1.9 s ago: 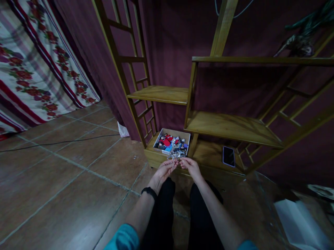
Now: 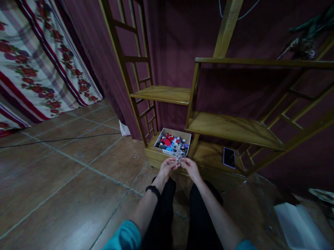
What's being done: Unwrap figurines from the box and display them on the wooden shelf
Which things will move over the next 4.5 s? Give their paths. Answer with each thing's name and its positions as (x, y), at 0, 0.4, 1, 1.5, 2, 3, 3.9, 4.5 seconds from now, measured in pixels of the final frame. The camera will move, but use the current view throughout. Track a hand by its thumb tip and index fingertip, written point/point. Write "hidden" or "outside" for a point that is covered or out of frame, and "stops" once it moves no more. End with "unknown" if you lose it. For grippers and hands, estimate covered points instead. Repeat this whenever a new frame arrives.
left hand: (178, 163)/(176, 160) (179, 163)/(177, 160) (179, 165)/(178, 163) (179, 166)/(179, 165) (179, 166)/(179, 164) (180, 166)/(180, 164) (179, 165)/(178, 161) (181, 168)/(182, 167)

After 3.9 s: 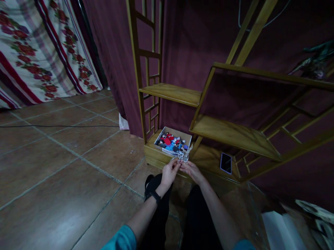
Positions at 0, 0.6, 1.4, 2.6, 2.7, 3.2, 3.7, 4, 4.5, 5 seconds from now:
left hand: (180, 165)/(180, 161) (182, 168)/(183, 167) (176, 164)/(178, 161) (175, 163)/(177, 163) (175, 164)/(176, 163) (176, 165)/(176, 163) (174, 167)/(176, 162) (173, 166)/(176, 162) (174, 169)/(176, 164) (174, 170)/(176, 166)

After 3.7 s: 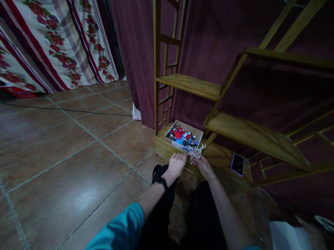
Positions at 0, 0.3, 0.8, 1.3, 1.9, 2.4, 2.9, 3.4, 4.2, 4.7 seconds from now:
small figurine in shiny crinkled wrapping: (196, 153) (196, 153) (197, 156) (197, 157) (193, 154) (189, 156) (189, 157) (191, 156) (190, 153) (187, 153)
right hand: (195, 159)/(194, 155) (194, 158)/(193, 153) (194, 160)/(194, 154) (195, 162)/(194, 155) (193, 162)/(192, 156) (193, 161)/(190, 157) (191, 164)/(188, 159) (192, 162)/(191, 159) (189, 160)/(188, 158) (195, 156)/(195, 156)

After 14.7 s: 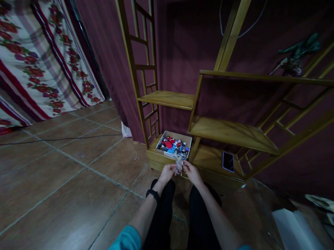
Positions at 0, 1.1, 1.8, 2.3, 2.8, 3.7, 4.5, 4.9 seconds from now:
left hand: (179, 170)/(181, 170) (181, 168)/(179, 168) (177, 165)/(175, 160) (175, 164)/(176, 162) stops
right hand: (184, 167)/(182, 161) (184, 166)/(181, 167) stops

